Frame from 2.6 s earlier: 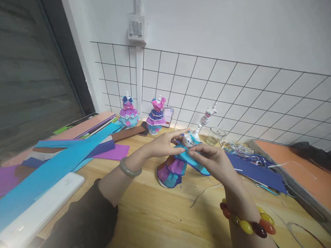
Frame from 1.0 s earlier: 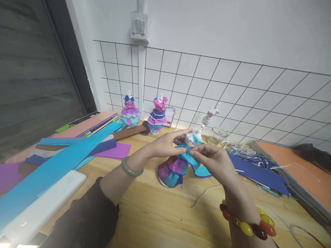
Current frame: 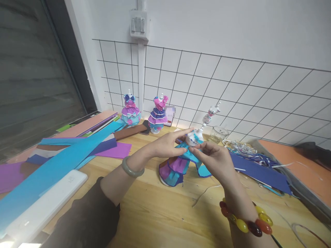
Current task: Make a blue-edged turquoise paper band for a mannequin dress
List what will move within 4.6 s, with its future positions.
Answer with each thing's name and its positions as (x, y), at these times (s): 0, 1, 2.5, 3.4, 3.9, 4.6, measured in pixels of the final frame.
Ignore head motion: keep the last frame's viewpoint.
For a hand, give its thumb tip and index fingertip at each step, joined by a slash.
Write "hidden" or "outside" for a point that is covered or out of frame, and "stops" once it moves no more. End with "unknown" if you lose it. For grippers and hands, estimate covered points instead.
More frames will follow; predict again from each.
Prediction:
blue-edged turquoise paper band: (196, 159) (196, 160) (197, 162) (198, 163) (197, 160) (183, 145)
left hand: (186, 151)/(196, 127) (188, 150)/(194, 126) (188, 152)/(196, 131) (191, 153)/(197, 131) (191, 143)/(192, 127) (187, 140)/(184, 132)
right hand: (191, 149)/(193, 151) (192, 152)/(191, 151) (191, 152)/(191, 152) (190, 150)/(195, 155) (193, 147)/(191, 145) (183, 153)/(179, 151)

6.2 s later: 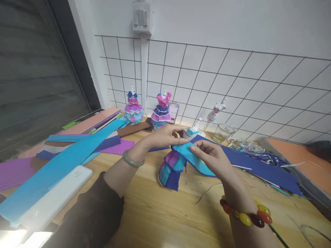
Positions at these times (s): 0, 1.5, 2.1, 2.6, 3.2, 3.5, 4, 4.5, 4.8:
small mannequin in tiered purple and blue paper dress: (178, 158) (180, 158) (187, 158) (187, 159) (187, 159) (187, 158) stops
left hand: (189, 142)/(195, 131) (190, 144)/(197, 136) (194, 145)/(201, 134) (194, 147)/(204, 137) (196, 146)/(203, 137) (196, 143)/(203, 132) (195, 145)/(203, 129) stops
right hand: (191, 147)/(193, 151) (191, 146)/(190, 147) (195, 146)/(195, 147) (196, 146)/(196, 147) (195, 144)/(199, 147) (194, 144)/(198, 146) (196, 145)/(197, 147) (195, 146)/(196, 147) (195, 148)/(193, 148)

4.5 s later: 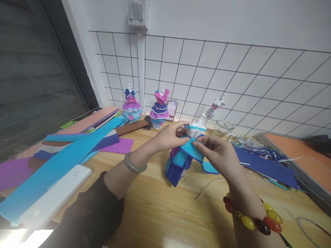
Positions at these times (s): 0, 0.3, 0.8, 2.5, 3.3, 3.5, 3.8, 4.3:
small mannequin in tiered purple and blue paper dress: (184, 153) (184, 153) (185, 153) (185, 154) (180, 162) (180, 162) (180, 161) (182, 153)
blue-edged turquoise paper band: (195, 151) (195, 152) (196, 151) (197, 151) (182, 143) (181, 141) (182, 139) (189, 148)
left hand: (191, 141)/(198, 127) (191, 141)/(200, 127) (191, 141)/(199, 126) (196, 143)/(199, 131) (186, 136)/(185, 130) (184, 134)/(183, 129) (184, 132)/(182, 125) (190, 137)/(193, 129)
right hand: (193, 143)/(194, 143) (193, 145)/(191, 145) (194, 143)/(194, 143) (194, 141)/(199, 145) (186, 148)/(182, 144) (185, 148)/(182, 147) (185, 149)/(181, 147) (197, 139)/(194, 137)

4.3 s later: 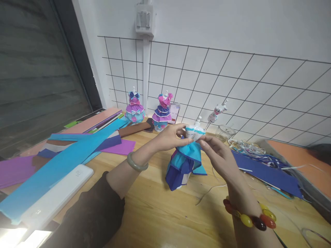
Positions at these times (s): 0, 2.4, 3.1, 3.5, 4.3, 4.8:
blue-edged turquoise paper band: (192, 152) (197, 150) (195, 145) (196, 149) stops
black thread snips: hidden hidden (204, 175) (200, 172) (199, 170) (199, 169)
left hand: (193, 141)/(196, 133) (188, 140)/(188, 133) (186, 137)/(184, 131) (187, 141)/(187, 133) stops

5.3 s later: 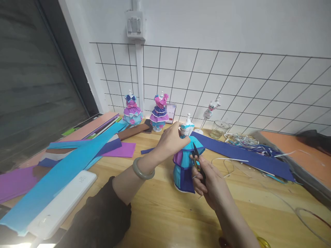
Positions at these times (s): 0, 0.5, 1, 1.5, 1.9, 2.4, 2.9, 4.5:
small mannequin in tiered purple and blue paper dress: (185, 156) (184, 156) (184, 157) (184, 157) (185, 156) (185, 156) (186, 156) (182, 166)
blue-edged turquoise paper band: (195, 145) (196, 144) (196, 145) (197, 145) (197, 145) (197, 146) (198, 146) (194, 178)
black thread snips: (198, 161) (197, 160) (198, 160) (198, 159) (198, 159) (197, 158) (198, 159) (217, 189)
left hand: (186, 138)/(185, 131) (186, 138)/(185, 130) (186, 138)/(186, 132) (187, 139)/(188, 132) (187, 139)/(187, 132) (188, 139)/(189, 131) (188, 139)/(189, 132) (196, 163)/(207, 160)
right hand: (198, 156)/(191, 160) (197, 156)/(191, 160) (198, 154)/(191, 160) (198, 154)/(191, 159) (198, 153)/(191, 159) (198, 152)/(193, 160) (198, 154)/(191, 159) (203, 192)/(202, 196)

